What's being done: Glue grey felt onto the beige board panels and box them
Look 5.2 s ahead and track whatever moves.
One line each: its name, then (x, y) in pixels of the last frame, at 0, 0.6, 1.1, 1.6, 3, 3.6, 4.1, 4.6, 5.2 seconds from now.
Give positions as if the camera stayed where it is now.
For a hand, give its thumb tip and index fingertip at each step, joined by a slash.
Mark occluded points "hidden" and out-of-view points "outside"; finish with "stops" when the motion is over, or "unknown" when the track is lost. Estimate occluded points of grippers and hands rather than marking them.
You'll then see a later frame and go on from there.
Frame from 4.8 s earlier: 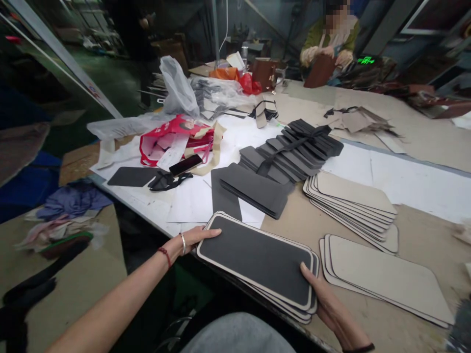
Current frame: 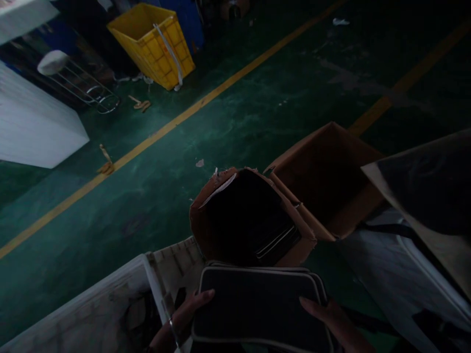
stack of grey felt-covered beige panels: (259, 307) (236, 225) (242, 202) (247, 197) (259, 195) (256, 189) (256, 192) (256, 192) (253, 193)
left hand: (213, 287)/(220, 286) (218, 207)/(220, 215) (231, 186)/(229, 190) (241, 179)/(237, 183) (253, 187)/(246, 186) (253, 186)/(244, 185) unknown
right hand: (302, 296)/(298, 291) (262, 227)/(259, 232) (260, 207)/(255, 210) (264, 203)/(259, 208) (272, 204)/(275, 203) (258, 195)/(265, 186) (252, 202)/(260, 190) (251, 204)/(250, 205) (252, 214)/(253, 213)

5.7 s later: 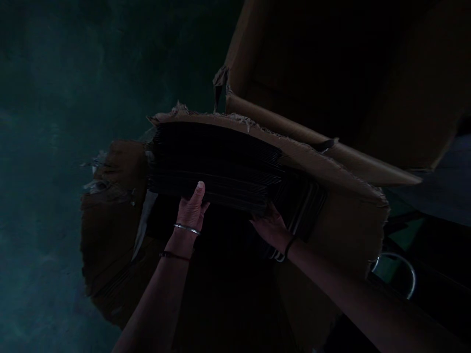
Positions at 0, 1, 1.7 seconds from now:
stack of grey felt-covered beige panels: (212, 186) (216, 167) (210, 194)
left hand: (202, 183)/(198, 181) (210, 169)/(203, 170) (209, 180)/(197, 183)
right hand: (252, 220)/(248, 210) (243, 196)/(245, 180) (248, 177)/(247, 171)

